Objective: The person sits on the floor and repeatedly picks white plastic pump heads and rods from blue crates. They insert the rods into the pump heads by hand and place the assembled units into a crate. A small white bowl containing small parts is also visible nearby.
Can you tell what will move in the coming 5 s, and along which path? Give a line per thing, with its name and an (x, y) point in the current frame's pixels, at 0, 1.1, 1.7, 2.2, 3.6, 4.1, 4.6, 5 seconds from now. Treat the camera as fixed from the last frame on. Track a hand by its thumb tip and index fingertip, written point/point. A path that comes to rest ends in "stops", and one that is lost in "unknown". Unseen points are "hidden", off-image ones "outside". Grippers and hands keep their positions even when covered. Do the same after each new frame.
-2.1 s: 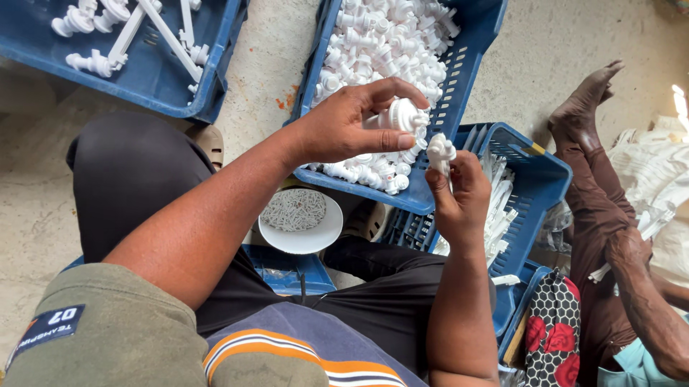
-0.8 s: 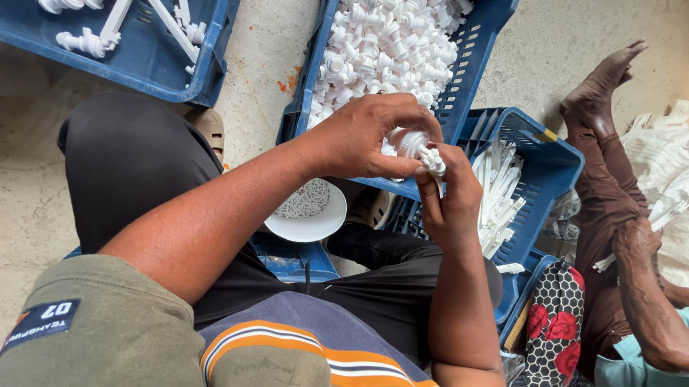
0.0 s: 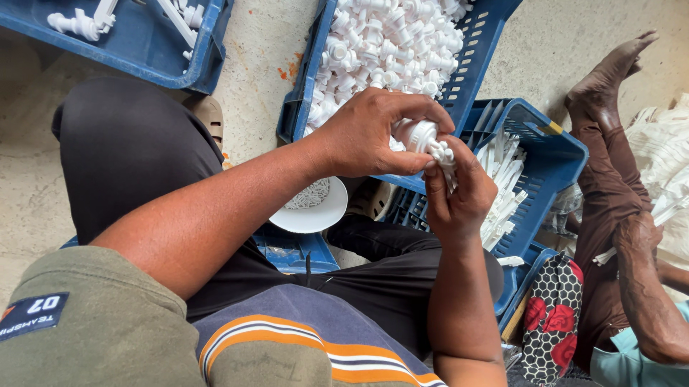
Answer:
white plastic rod: (449, 177) (445, 183) (433, 210) (428, 216) (421, 214) (421, 218) (426, 199) (429, 199)
left hand: (431, 167)/(446, 133) (420, 168)/(434, 132) (434, 170)/(443, 128) (415, 172)/(425, 133) (424, 179)/(435, 134) (432, 169)/(441, 125) (421, 182)/(444, 136) (417, 180)/(447, 137)
right hand: (430, 160)/(447, 138) (422, 165)/(444, 143) (431, 164)/(444, 147) (414, 169)/(422, 153) (439, 163)/(440, 149) (444, 165)/(441, 153) (437, 172)/(452, 151) (435, 172)/(447, 154)

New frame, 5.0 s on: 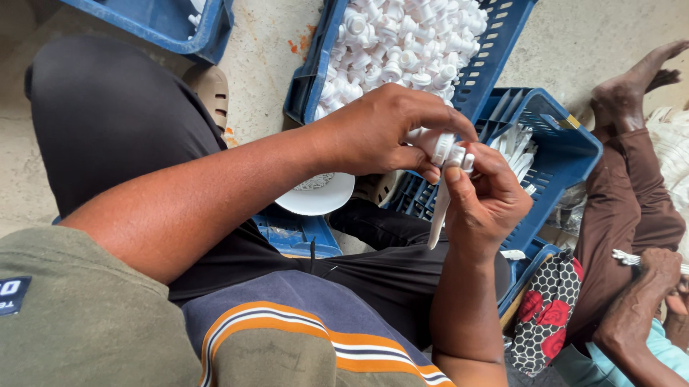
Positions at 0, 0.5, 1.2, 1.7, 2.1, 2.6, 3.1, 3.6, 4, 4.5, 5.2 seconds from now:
white plastic pump head: (433, 144) (427, 142) (414, 123) (412, 124) (413, 119) (413, 118) (412, 119) (405, 118) (481, 89) (507, 69) (462, 91)
white plastic rod: (442, 198) (434, 207) (419, 210) (414, 214) (412, 213) (412, 211) (408, 211) (412, 208) (453, 182) (469, 154) (439, 190)
left hand: (432, 177)/(471, 134) (423, 173)/(452, 123) (415, 151)/(427, 115) (414, 153)/(426, 116) (421, 136)/(428, 106) (418, 127)/(427, 105) (416, 132)/(429, 107) (399, 59)/(391, 71) (312, 168)/(315, 166) (292, 155)/(290, 155) (413, 166)/(424, 161)
right hand: (452, 170)/(466, 152) (440, 164)/(441, 144) (429, 151)/(416, 138) (428, 151)/(413, 140) (425, 152)/(413, 141) (426, 151)/(414, 144) (424, 153)/(419, 136) (433, 152)/(431, 133) (499, 129)/(496, 113) (524, 109)/(515, 103) (482, 125)/(480, 114)

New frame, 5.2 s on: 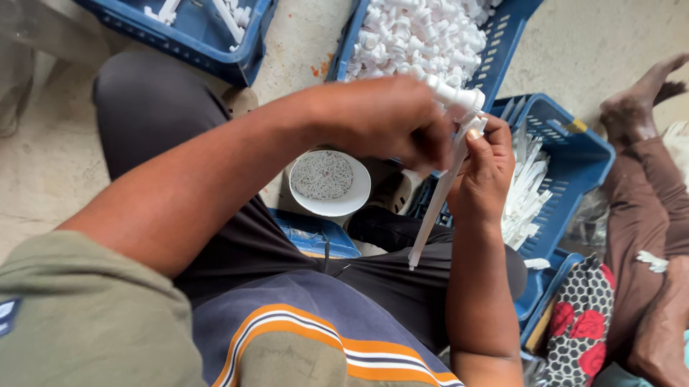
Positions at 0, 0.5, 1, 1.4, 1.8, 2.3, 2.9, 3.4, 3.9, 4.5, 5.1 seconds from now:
white plastic pump head: (454, 100) (448, 102) (449, 100) (444, 99) (441, 93) (440, 96) (437, 94) (439, 94) (426, 105) stops
white plastic rod: (439, 193) (428, 194) (428, 187) (424, 189) (424, 189) (421, 189) (419, 190) (417, 188) (425, 187) stops
small white pin: hidden hidden hidden hidden hidden hidden hidden hidden (447, 126) (454, 135) (454, 141)
left hand: (412, 170)/(423, 165) (448, 134)/(447, 129) (447, 127)/(440, 124) (449, 121)/(437, 119) (450, 123)/(439, 122) (449, 128)/(439, 125) (447, 129)/(436, 124) (444, 130)/(436, 126) (440, 129)/(433, 112) (444, 136)/(445, 100) (442, 139)/(447, 102)
right hand: (475, 130)/(473, 121) (455, 135)/(457, 121) (451, 127)/(452, 114) (447, 126)/(449, 115) (447, 124)/(448, 114) (444, 126)/(446, 115) (446, 125)/(448, 113) (443, 128)/(445, 116) (443, 129)/(450, 115) (443, 133)/(461, 114) (442, 135)/(456, 122)

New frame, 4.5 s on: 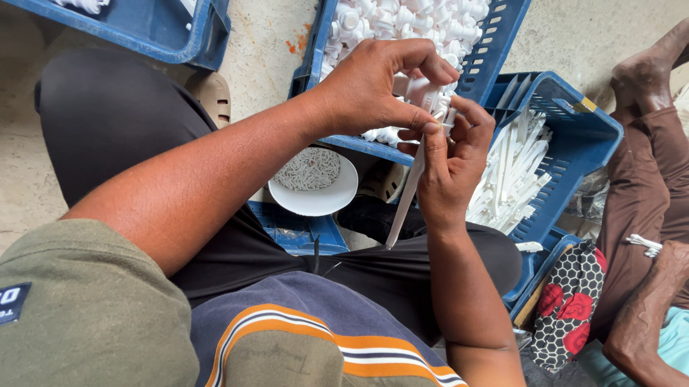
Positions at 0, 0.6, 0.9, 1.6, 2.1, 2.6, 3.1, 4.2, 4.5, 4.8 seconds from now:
white plastic pump head: (418, 92) (417, 98) (413, 101) (412, 107) (411, 107) (415, 110) (406, 111) (406, 130) (416, 142) (419, 147)
white plastic rod: (412, 181) (416, 184) (413, 187) (427, 193) (428, 191) (425, 195) (408, 208) (382, 213) (387, 219) (387, 224)
small white pin: (446, 126) (446, 132) (442, 132) hidden hidden hidden hidden hidden hidden (450, 168)
left hand: (434, 127)/(435, 88) (433, 130)/(437, 90) (431, 139)/(434, 91) (422, 147)/(435, 93) (422, 148)/(434, 96) (433, 142)/(436, 103) (426, 124)/(422, 111) (393, 166)/(422, 112) (404, 179)/(434, 134) (412, 189)/(432, 141)
right hand: (434, 124)/(453, 102) (433, 126)/(447, 111) (429, 129)/(444, 112) (421, 139)/(435, 120) (419, 142)/(435, 117) (424, 144)/(438, 124) (418, 131)/(421, 116) (435, 136)/(419, 133) (447, 158)/(430, 151) (462, 171)/(465, 165)

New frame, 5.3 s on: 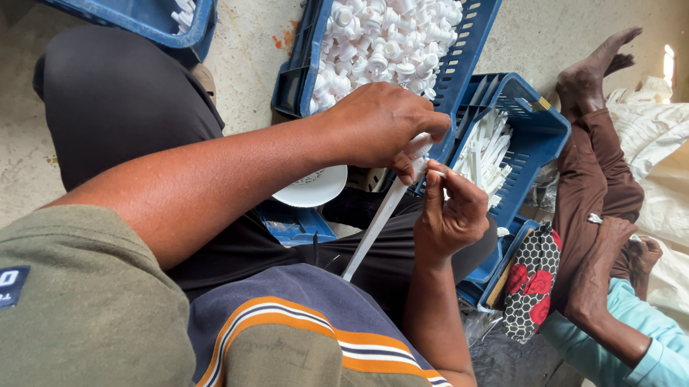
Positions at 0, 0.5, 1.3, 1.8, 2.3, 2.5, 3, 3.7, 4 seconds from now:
white plastic pump head: (418, 145) (416, 149) (409, 153) (412, 155) (417, 146) (417, 145) (425, 144) (440, 129) (438, 138)
white plastic rod: (381, 217) (380, 219) (377, 218) (384, 214) (387, 211) (388, 209) (391, 210) (475, 152) (477, 170)
small white pin: (438, 173) (423, 170) (413, 168) hidden hidden hidden hidden hidden hidden
left hand: (407, 183)/(427, 140) (409, 183)/(427, 139) (398, 185)/(425, 143) (401, 174)/(424, 140) (419, 154)/(434, 129) (419, 154)/(432, 129) (420, 152)/(437, 125) (440, 127)/(470, 113) (428, 132)/(469, 131)
right hand: (434, 176)/(451, 175) (419, 170)/(426, 179) (408, 172)/(414, 174) (423, 179)/(429, 159) (424, 181)/(431, 163) (424, 178)/(431, 167) (428, 172)/(439, 162) (425, 155)/(474, 131) (426, 152)/(472, 130)

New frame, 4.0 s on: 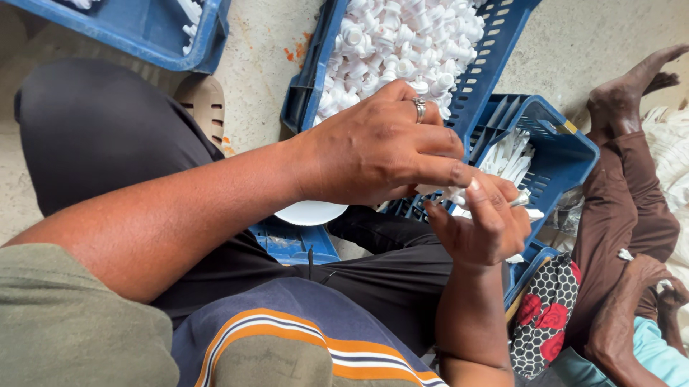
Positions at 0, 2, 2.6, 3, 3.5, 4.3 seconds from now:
white plastic pump head: (433, 189) hidden hidden (128, 28) stops
white plastic rod: (484, 204) hidden hidden outside stops
white plastic pump head: hidden hidden hidden (396, 12) (416, 73) (426, 89)
white plastic rod: hidden hidden hidden (651, 280) (494, 154) (469, 168)
left hand: (426, 176)/(468, 181) (359, 35)/(361, 23) (354, 1)/(353, 5) (408, 43)/(405, 25) (411, 49)/(416, 27) (431, 87)/(420, 83)
right hand: (424, 196)/(471, 179) (516, 168)/(512, 164) (465, 213)/(474, 208) (617, 273)/(647, 267) (478, 161)/(500, 146) (462, 172)/(474, 156)

